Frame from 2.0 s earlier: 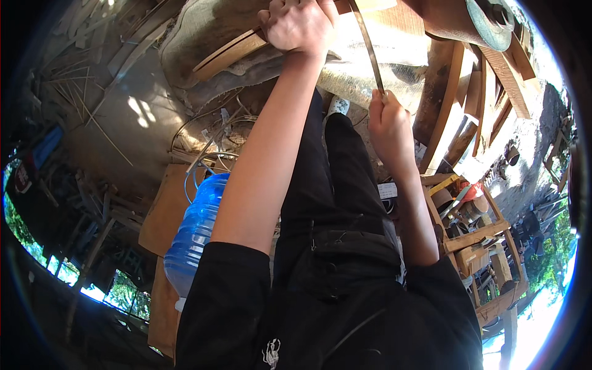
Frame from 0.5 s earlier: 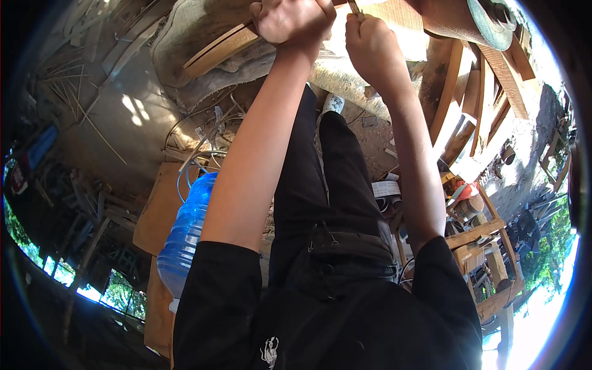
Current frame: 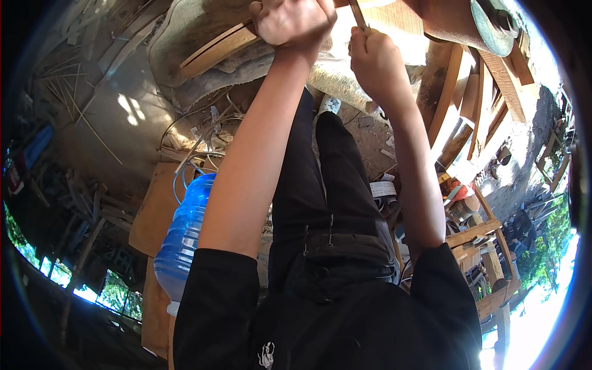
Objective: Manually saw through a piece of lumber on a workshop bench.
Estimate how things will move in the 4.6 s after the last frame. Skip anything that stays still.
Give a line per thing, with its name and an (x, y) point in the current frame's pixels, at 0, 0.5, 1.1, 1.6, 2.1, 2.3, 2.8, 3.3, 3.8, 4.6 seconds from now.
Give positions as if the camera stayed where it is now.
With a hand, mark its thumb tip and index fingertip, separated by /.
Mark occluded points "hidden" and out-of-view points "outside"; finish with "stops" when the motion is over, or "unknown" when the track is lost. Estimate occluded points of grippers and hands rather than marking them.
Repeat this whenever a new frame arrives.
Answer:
hand saw with dark blade: (354, 8) (352, 22) (360, 49) (439, 104) (437, 114) (428, 109) (382, 55) (337, 16) (339, 4) (337, 1)
curved piece of lumber: (263, 26) (258, 29) (267, 25) (272, 24) outside outside (260, 8) stops
right hand: (351, 44)/(357, 59) (353, 63)/(358, 75) (359, 111)/(363, 117) (400, 152)/(386, 160) (396, 160)/(384, 168) (391, 156)/(379, 165) (368, 120)/(363, 127) (341, 67)/(348, 76) (347, 48)/(353, 63) (349, 48)/(355, 64)

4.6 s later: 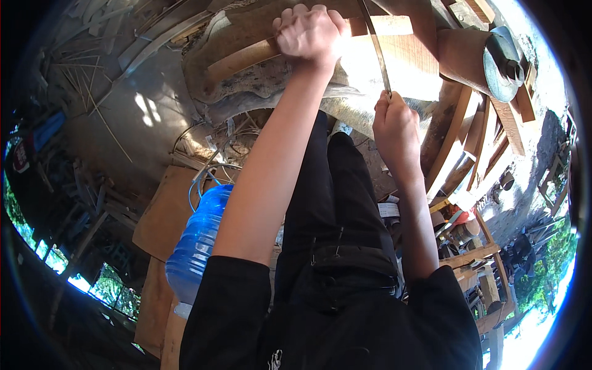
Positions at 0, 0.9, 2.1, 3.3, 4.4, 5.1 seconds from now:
right hand: (381, 89)/(383, 103) (380, 81)/(383, 94) (379, 74)/(380, 87) (373, 68)/(374, 79) (372, 65)/(376, 73) (376, 68)/(377, 79)

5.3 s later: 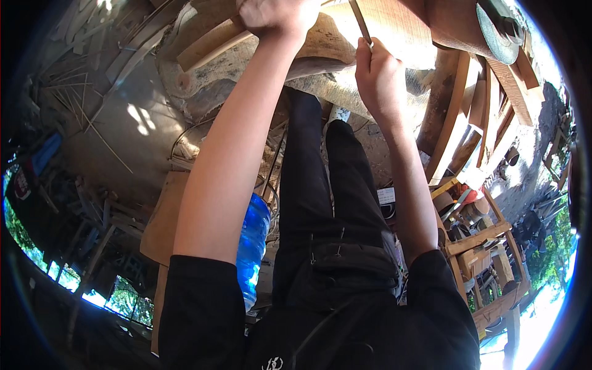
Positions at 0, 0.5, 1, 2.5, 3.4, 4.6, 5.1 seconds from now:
hand saw with dark blade: (357, 14) (356, 1) outside (352, 8) (357, 14) (378, 15) (328, 25)
curved piece of lumber: (270, 15) (275, 13) (278, 11) (280, 13) (284, 14) (270, 13) (275, 15)
right hand: (359, 45)/(363, 57) (354, 20)/(362, 24) (357, 29)/(361, 31) (364, 57)/(369, 75) (363, 64)/(367, 77) (372, 52)/(371, 68) (335, 70)/(343, 82)

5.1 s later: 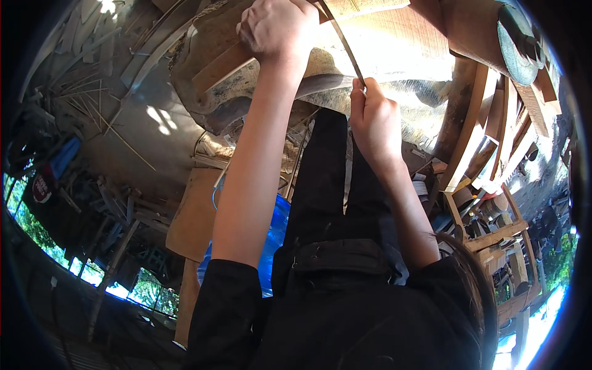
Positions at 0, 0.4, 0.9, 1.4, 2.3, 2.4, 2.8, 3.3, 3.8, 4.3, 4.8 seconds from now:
hand saw with dark blade: (342, 39) (341, 16) (337, 11) (341, 15) (376, 108) (391, 124) (376, 28) (372, 22) outside outside outside
curved piece of lumber: (287, 30) (294, 25) (297, 31) (296, 27) (288, 24) (289, 25) (284, 15) (289, 20) (280, 11) (284, 9) (286, 10)
left hand: outside/(279, 10) outside/(285, 8) (289, 1)/(284, 3) outside outside/(280, 5) outside/(279, 3) outside outside outside outside outside
right hand: (352, 88)/(360, 99) (346, 60)/(356, 75) (340, 50)/(348, 62) (343, 57)/(353, 73) (390, 178)/(391, 183) (397, 183)/(397, 188) (383, 73)/(387, 82) (377, 60)/(380, 70) (365, 37)/(373, 49) (367, 37)/(371, 53) (366, 37)/(369, 53)

